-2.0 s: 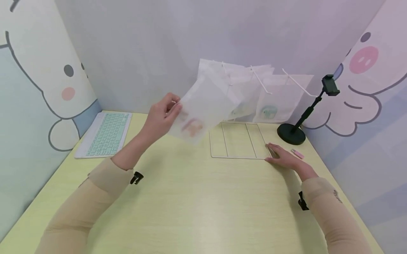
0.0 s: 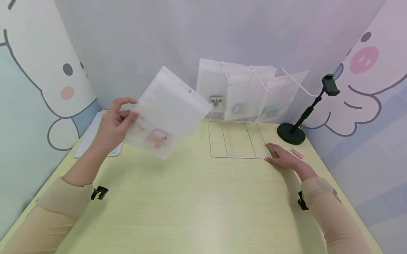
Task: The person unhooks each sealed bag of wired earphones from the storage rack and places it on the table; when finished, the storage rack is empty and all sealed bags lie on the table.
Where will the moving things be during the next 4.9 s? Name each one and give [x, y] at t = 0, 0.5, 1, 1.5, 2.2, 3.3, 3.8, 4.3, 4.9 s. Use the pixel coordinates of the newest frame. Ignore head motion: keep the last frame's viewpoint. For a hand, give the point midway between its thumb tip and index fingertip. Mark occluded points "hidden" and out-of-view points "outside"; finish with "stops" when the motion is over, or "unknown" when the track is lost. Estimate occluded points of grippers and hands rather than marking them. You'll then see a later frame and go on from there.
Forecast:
sealed bag of pink earphones: hidden [163, 112] [161, 113] [162, 120] [164, 133] [164, 133] [163, 130] stops
left hand: [133, 107] [137, 110] [140, 111] [145, 118] [147, 131] [145, 137] [156, 115] [186, 102] [203, 97]

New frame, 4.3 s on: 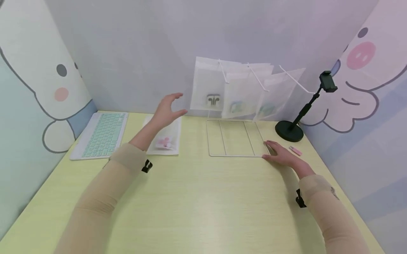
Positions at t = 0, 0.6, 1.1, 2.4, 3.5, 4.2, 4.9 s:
sealed bag of black earphones: [213, 85] [213, 85] [214, 85] [211, 89] [207, 93] [206, 99] [204, 107]
left hand: [183, 101] [200, 96] [202, 94] [200, 98] [196, 97] [194, 103] [191, 112]

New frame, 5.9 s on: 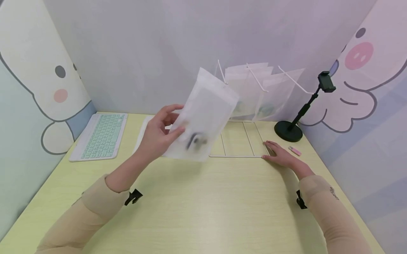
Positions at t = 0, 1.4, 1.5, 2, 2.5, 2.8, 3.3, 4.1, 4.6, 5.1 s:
sealed bag of black earphones: [202, 117] [156, 168] [152, 170] [139, 186] [135, 198] [133, 197] stops
left hand: [183, 118] [141, 162] [138, 163] [126, 170] [124, 184] [121, 188] [117, 192] [134, 168] [172, 143] [205, 115]

